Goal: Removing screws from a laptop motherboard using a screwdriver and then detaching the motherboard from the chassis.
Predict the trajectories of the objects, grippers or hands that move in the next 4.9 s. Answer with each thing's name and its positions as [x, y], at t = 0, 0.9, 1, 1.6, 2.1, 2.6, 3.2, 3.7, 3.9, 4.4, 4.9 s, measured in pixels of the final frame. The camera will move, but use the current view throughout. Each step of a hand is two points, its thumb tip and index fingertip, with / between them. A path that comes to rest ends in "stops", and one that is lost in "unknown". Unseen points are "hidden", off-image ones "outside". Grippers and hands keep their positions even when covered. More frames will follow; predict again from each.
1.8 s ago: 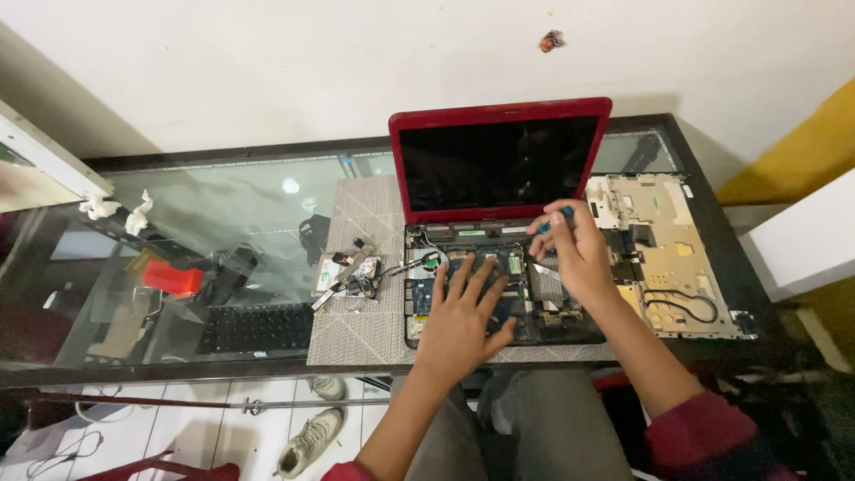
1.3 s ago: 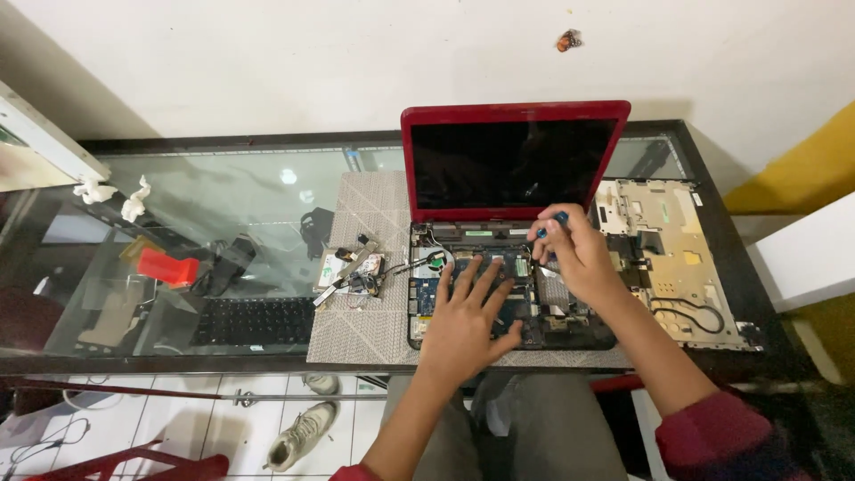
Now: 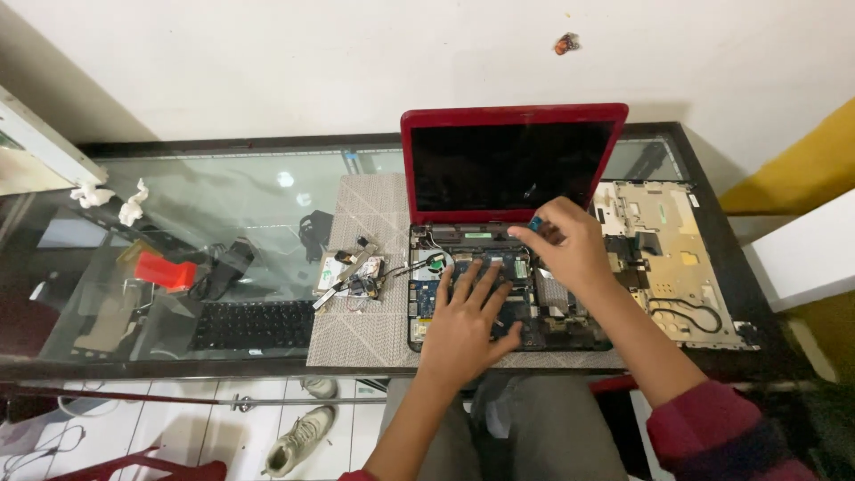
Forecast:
blue-handled screwdriver: [534, 226] [527, 226] [529, 224] [524, 226] [528, 222] [535, 221] [537, 230] [500, 236] [499, 232] [497, 235] [498, 220]
left hand: [519, 324]/[512, 288] [521, 318]/[507, 281] [520, 320]/[506, 281] [511, 311]/[500, 280] [516, 315]/[504, 279] [516, 314]/[503, 279] [514, 317]/[500, 287] [479, 309]/[470, 297] [475, 307]/[470, 299] [443, 298]/[442, 272] [413, 287]/[421, 277]
right hand: [518, 225]/[536, 229] [521, 234]/[519, 220] [515, 235]/[538, 232] [530, 225]/[517, 201] [511, 230]/[526, 220] [513, 229]/[540, 214] [541, 227]/[553, 218] [505, 237]/[510, 223] [502, 233]/[508, 219] [495, 239]/[496, 223] [478, 225]/[489, 215]

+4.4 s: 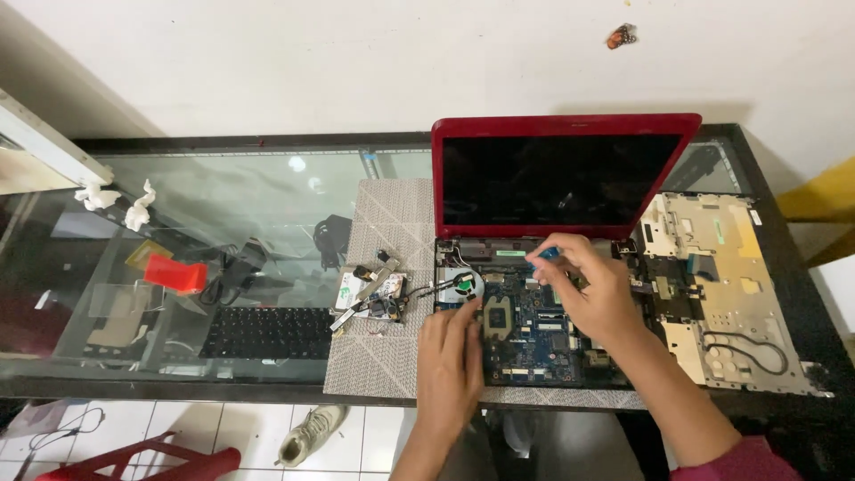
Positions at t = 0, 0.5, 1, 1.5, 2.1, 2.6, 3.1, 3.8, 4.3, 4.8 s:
blue-handled screwdriver: [540, 263] [541, 245] [522, 260] [531, 243] [527, 246] [529, 248] [529, 258] [529, 262] [525, 263] [625, 302]
short white ribbon cable: hidden [450, 311] [402, 345] hidden hidden hidden hidden hidden hidden hidden
left hand: [476, 330]/[475, 302] [443, 318]/[451, 307] [420, 331]/[416, 328] [434, 308]/[432, 299] [522, 261]/[521, 248] [528, 269]/[525, 229] [527, 269]/[527, 215] [533, 285]/[527, 232] [521, 275]/[518, 233] [530, 327]/[531, 293]
right hand: [537, 268]/[539, 250] [517, 250]/[531, 239] [519, 254]/[511, 229] [513, 252]/[528, 243] [522, 255]/[535, 227] [525, 255]/[536, 246] [534, 255]/[523, 238] [529, 263]/[536, 254] [524, 266]/[519, 246] [654, 295]/[662, 280]

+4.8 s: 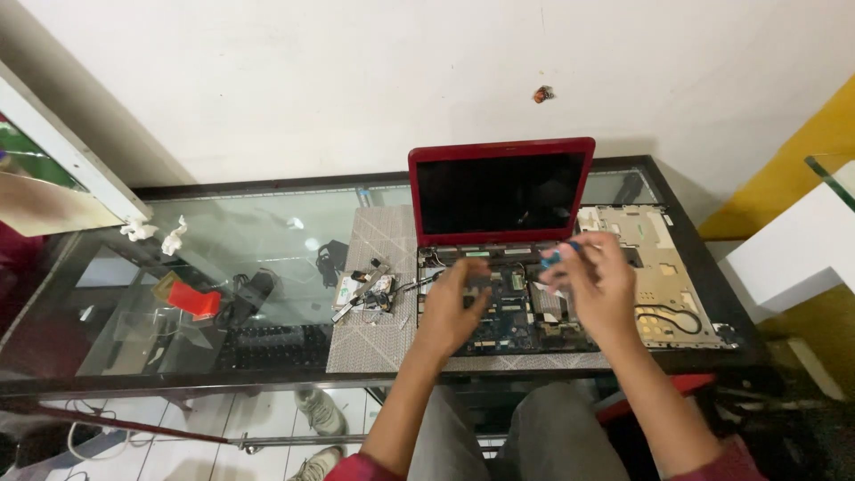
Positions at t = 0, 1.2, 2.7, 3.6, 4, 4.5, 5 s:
blue-handled screwdriver: [550, 261] [558, 319] [566, 309] [557, 310] [551, 310] [563, 302] [554, 310]
left hand: [489, 295]/[487, 267] [519, 323]/[516, 310] [519, 322]/[517, 312] [518, 323]/[516, 312] [517, 322]/[515, 311] [516, 321]/[515, 310] [515, 318]/[511, 303]
right hand: [568, 251]/[574, 242] [564, 311]/[552, 299] [560, 310]/[556, 296] [558, 308]/[552, 295] [556, 304]/[540, 285] [552, 303]/[552, 287] [561, 314]/[543, 287]

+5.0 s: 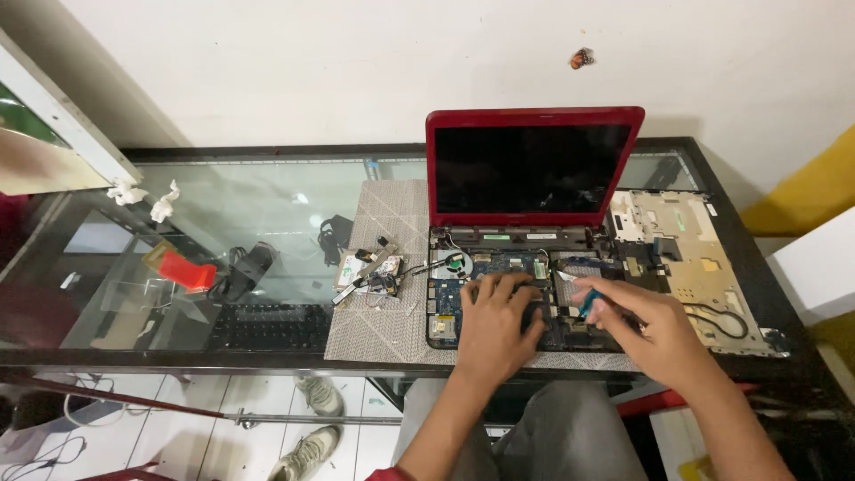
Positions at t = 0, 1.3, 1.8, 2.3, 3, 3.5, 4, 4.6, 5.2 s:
blue-handled screwdriver: [586, 306] [481, 251] [465, 275] [473, 254] [578, 232] [624, 235] [619, 227] [649, 247] [633, 245]
black laptop cable: [430, 265] [430, 265] [430, 265] [430, 265] [423, 265] [411, 250] [416, 247] [412, 253] [412, 253]
narrow blue circuit board with white ribbon: [580, 261] [580, 261] [580, 261] [580, 261] [580, 261] [580, 261] [580, 261] [596, 261] [599, 247]
left hand: [539, 312]/[536, 295] [477, 279]/[480, 254] [451, 292]/[453, 275] [424, 292]/[434, 284] [419, 286]/[420, 284] [406, 262]/[405, 261] [417, 265]/[416, 259] [493, 326]/[468, 280] [480, 294]/[475, 274]
right hand: [596, 311]/[575, 278] [484, 259]/[481, 236] [470, 264]/[465, 248] [469, 242]/[463, 230] [561, 239]/[560, 239] [609, 246]/[605, 243] [602, 243]/[603, 229] [621, 266]/[629, 267] [606, 259]/[615, 260]

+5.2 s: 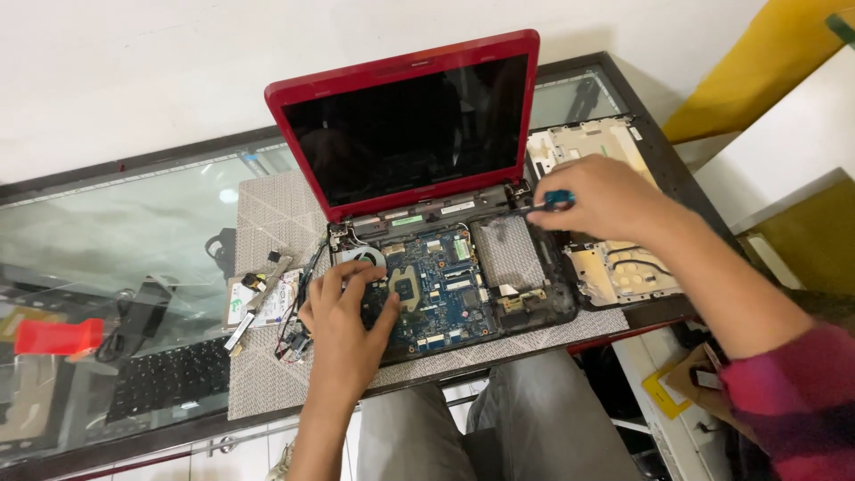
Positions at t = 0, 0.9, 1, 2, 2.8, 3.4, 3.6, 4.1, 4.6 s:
blue-handled screwdriver: [556, 200] [521, 190] [506, 194] [451, 202] [463, 195] [459, 194] [460, 196] [454, 190] [334, 277]
narrow blue circuit board with white ribbon: [518, 212] hidden hidden [568, 182] stops
left hand: [396, 297]/[386, 275] [373, 273]/[375, 279] [375, 275]/[375, 279] [366, 277]/[367, 283] [368, 277]/[369, 283] [371, 280]/[372, 285] [374, 280]/[372, 282] [366, 250]/[365, 231] [334, 299]/[336, 276]
right hand: [529, 223]/[540, 220] [518, 179]/[502, 162] [498, 177]/[488, 165] [454, 205]/[437, 188] [456, 205]/[449, 189] [454, 201]/[443, 185] [460, 212]/[443, 185] [463, 181]/[449, 158] [351, 271]/[326, 254]

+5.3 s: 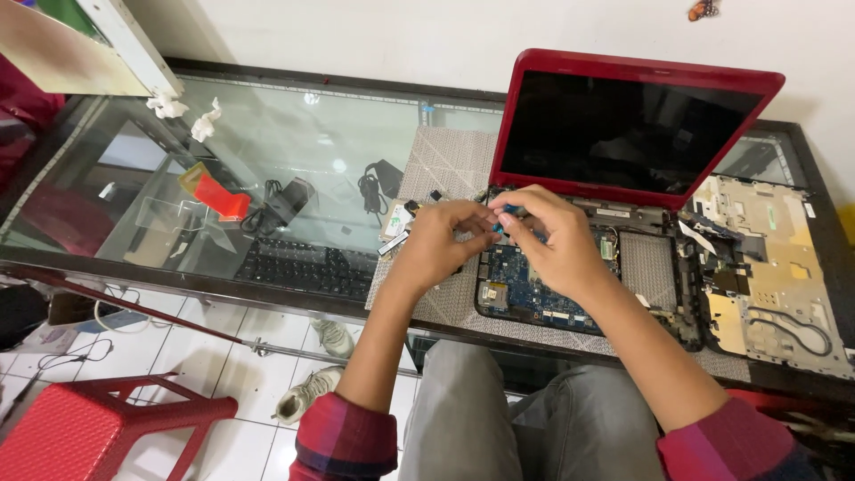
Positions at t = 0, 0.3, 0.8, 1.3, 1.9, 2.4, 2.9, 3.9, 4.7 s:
left hand: [495, 241]/[500, 222] [495, 238]/[498, 222] [495, 236]/[499, 220] [474, 247]/[485, 232] [474, 260]/[483, 242] [474, 261]/[483, 239] [497, 242]/[498, 207] [506, 237]/[487, 199] [486, 242]/[482, 221]
right hand: [503, 215]/[490, 200] [504, 216]/[487, 199] [512, 208]/[495, 193] [499, 215]/[481, 200] [510, 219]/[495, 200] [503, 214]/[490, 196] [481, 218]/[516, 232] [507, 206]/[492, 199] [486, 225]/[483, 205]

